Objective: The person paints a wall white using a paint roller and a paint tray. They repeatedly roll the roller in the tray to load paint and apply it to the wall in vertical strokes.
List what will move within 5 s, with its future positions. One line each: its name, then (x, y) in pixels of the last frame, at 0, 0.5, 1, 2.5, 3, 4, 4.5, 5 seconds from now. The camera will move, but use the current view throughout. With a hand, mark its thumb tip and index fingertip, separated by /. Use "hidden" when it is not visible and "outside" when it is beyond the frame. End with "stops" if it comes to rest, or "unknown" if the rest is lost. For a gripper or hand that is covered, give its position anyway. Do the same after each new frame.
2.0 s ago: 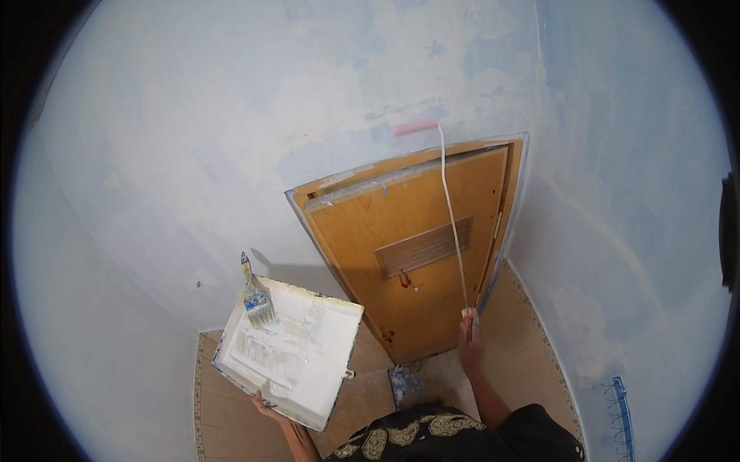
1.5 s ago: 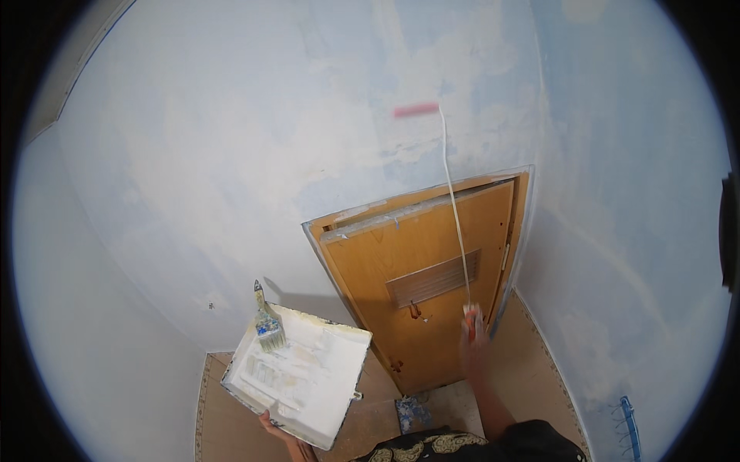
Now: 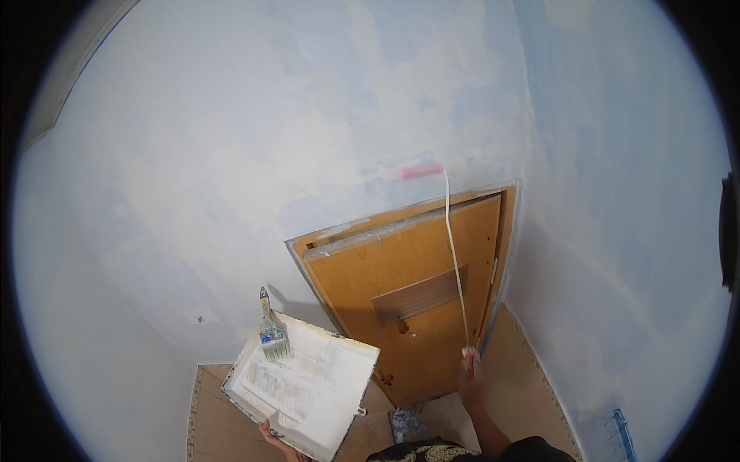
long-handled pink paint roller: (456, 263) (441, 126) (474, 274) (497, 240) (513, 256) (519, 172) (533, 253) (531, 150)
white paint tray with brush: (302, 383) (296, 393) (309, 377) (318, 375) (340, 369) (324, 369) (337, 359) hidden
left hand: (264, 419)/(269, 400) (262, 433)/(265, 415) (276, 417)/(280, 398) (282, 419)/(284, 398) (299, 410)/(299, 391) (286, 411)/(289, 393) (299, 403)/(301, 385) unknown
right hand: (467, 364)/(471, 353) (454, 236)/(467, 221) (489, 369)/(496, 359) (507, 340)/(513, 327) (528, 346)/(535, 335) (533, 274)/(541, 264) (544, 341)/(550, 333) (548, 246)/(553, 238)

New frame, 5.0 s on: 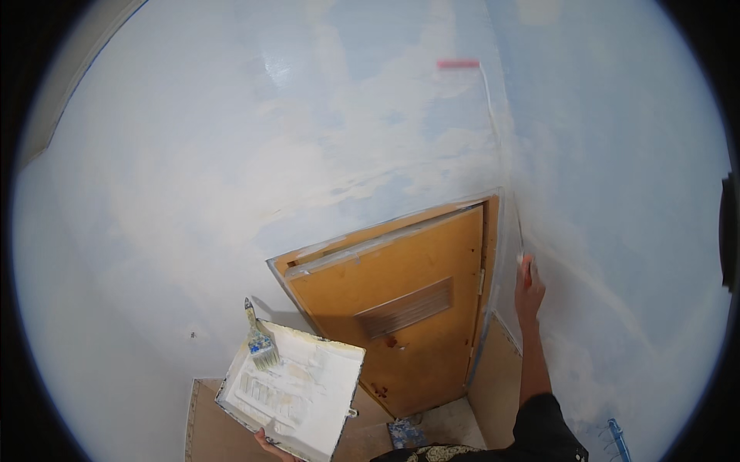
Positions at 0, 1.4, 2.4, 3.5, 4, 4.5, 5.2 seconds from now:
long-handled pink paint roller: (505, 164) (455, 290) (408, 121) (393, 326) (374, 305) (373, 317) (313, 259)
white paint tray with brush: hidden hidden (259, 408) (256, 408) (255, 406) (259, 410) (264, 446)
right hand: (523, 266)/(531, 257) (469, 389)/(478, 377) (426, 232)/(442, 213) (407, 417)/(414, 407) (380, 394)/(389, 384) (378, 402)/(389, 392) (337, 350)/(349, 334)

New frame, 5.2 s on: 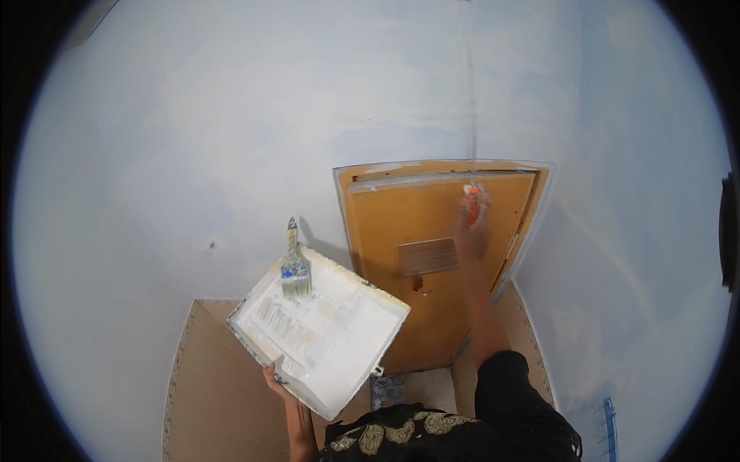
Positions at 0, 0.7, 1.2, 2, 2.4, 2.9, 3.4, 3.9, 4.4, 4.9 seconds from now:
long-handled pink paint roller: (474, 102) (330, 310) (338, 308) (331, 300) (330, 307) (295, 326) (326, 321) (319, 259) outside hidden
white paint tray with brush: (319, 329) (262, 294) (245, 295) (241, 309) (237, 314) (236, 317) (235, 288) (239, 279) (222, 285) (195, 284)
left hand: (270, 365)/(274, 347) (227, 319)/(239, 304) (224, 322)/(230, 310) (224, 337)/(229, 326) (221, 342)/(226, 330) (216, 346)/(225, 330) (211, 331)/(219, 310) (211, 332)/(220, 310) (205, 331)/(215, 314) (180, 331)/(191, 315)
right hand: (465, 204)/(482, 190) (438, 343)/(438, 329) (431, 311)/(426, 295) (428, 278)/(419, 257) (424, 301)/(422, 288) (373, 343)/(375, 332) (424, 339)/(427, 327) (435, 327)/(431, 296) outside outside

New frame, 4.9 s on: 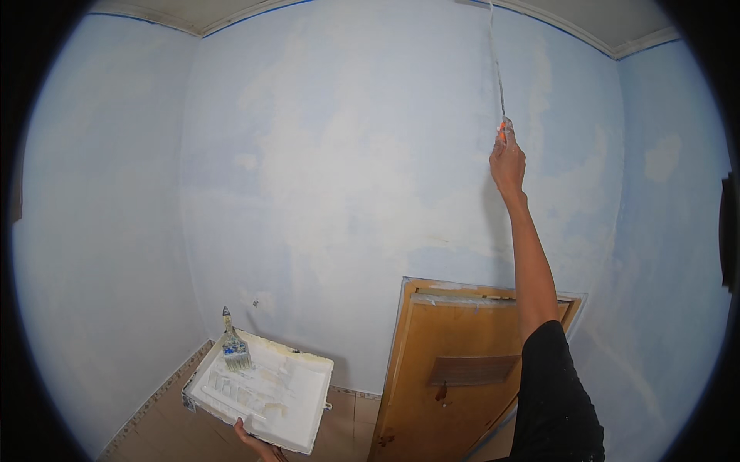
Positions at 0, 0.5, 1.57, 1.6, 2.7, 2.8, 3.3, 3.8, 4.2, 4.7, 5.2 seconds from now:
long-handled pink paint roller: (499, 75) (590, 170) (472, 286) (471, 291) (474, 291) (478, 276) (500, 256) (496, 291) (473, 339) (475, 336) (504, 291)
white paint tray with brush: (261, 388) (306, 412) (311, 383) (312, 382) (325, 382) (324, 385) (322, 386) (330, 391) stops
left hand: (237, 422)/(244, 410) (283, 444)/(286, 429) (290, 414)/(288, 404) (291, 414)/(288, 403) (302, 410)/(299, 400) (301, 412)/(299, 402) (299, 415)/(297, 404) (307, 419)/(303, 409) (303, 411)/(300, 401) (306, 408)/(304, 398) unknown
right hand: (499, 139)/(507, 122) (572, 224)/(582, 207) (454, 363)/(461, 351) (452, 366)/(460, 354) (450, 370)/(460, 357) (454, 353)/(465, 339) (480, 327)/(489, 319) (476, 360)/(481, 354) (457, 405)/(457, 404) (459, 404)/(463, 400) (490, 363)/(492, 357)

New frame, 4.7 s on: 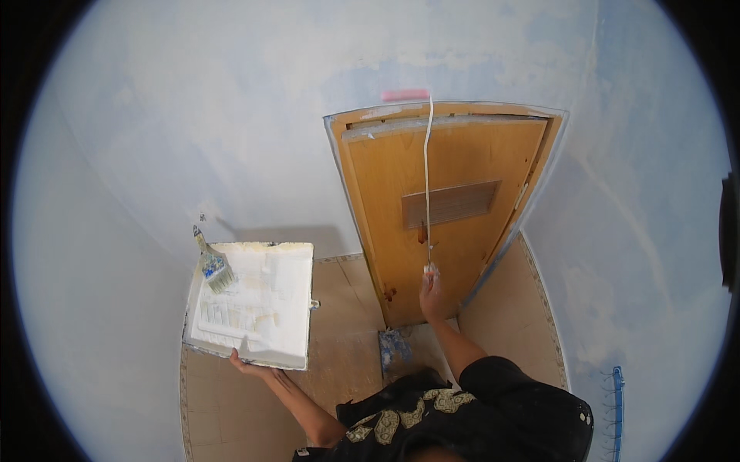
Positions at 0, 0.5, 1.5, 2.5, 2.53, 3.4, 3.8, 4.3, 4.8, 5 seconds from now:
long-handled pink paint roller: (427, 182) (450, 118) (464, 200) outside outside hidden outside outside hidden hidden
white paint tray with brush: (251, 303) (255, 309) (262, 323) (241, 351) (239, 353) (217, 371) (220, 372) (214, 371) stops
right hand: (426, 277)/(430, 270) (450, 222)/(453, 212) (459, 299)/(461, 294) (492, 74)/(496, 70) (494, 60)/(498, 59) unknown

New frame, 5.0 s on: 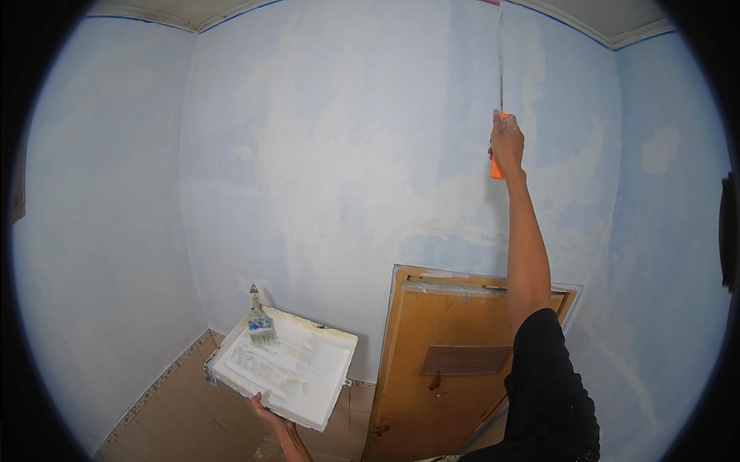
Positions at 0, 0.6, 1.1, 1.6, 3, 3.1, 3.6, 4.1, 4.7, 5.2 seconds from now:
long-handled pink paint roller: (502, 79) (473, 140) (447, 152) (445, 53) (415, 149) (419, 129) (472, 97) (474, 109) (431, 273) (423, 270)
white paint tray with brush: (284, 365) (278, 366) (266, 372) (261, 368) (267, 358) (267, 363) (272, 384) (281, 372) (290, 358) (287, 361)
left hand: (257, 396)/(261, 382) (252, 393)/(257, 380) (234, 397)/(242, 384) (232, 395)/(238, 381) (239, 385)/(243, 372) (240, 389)/(245, 377) (245, 409)/(248, 394) (255, 398)/(257, 384) (265, 384)/(265, 374) (260, 386)/(264, 376)
right hand: (495, 112)/(496, 127) (458, 216)/(465, 218) (432, 228)/(440, 232) (437, 90)/(444, 104) (399, 218)/(408, 220) (404, 190)/(414, 194) (455, 141)/(469, 147) (460, 147)/(471, 152) (409, 346)/(419, 341) (399, 342)/(409, 338)

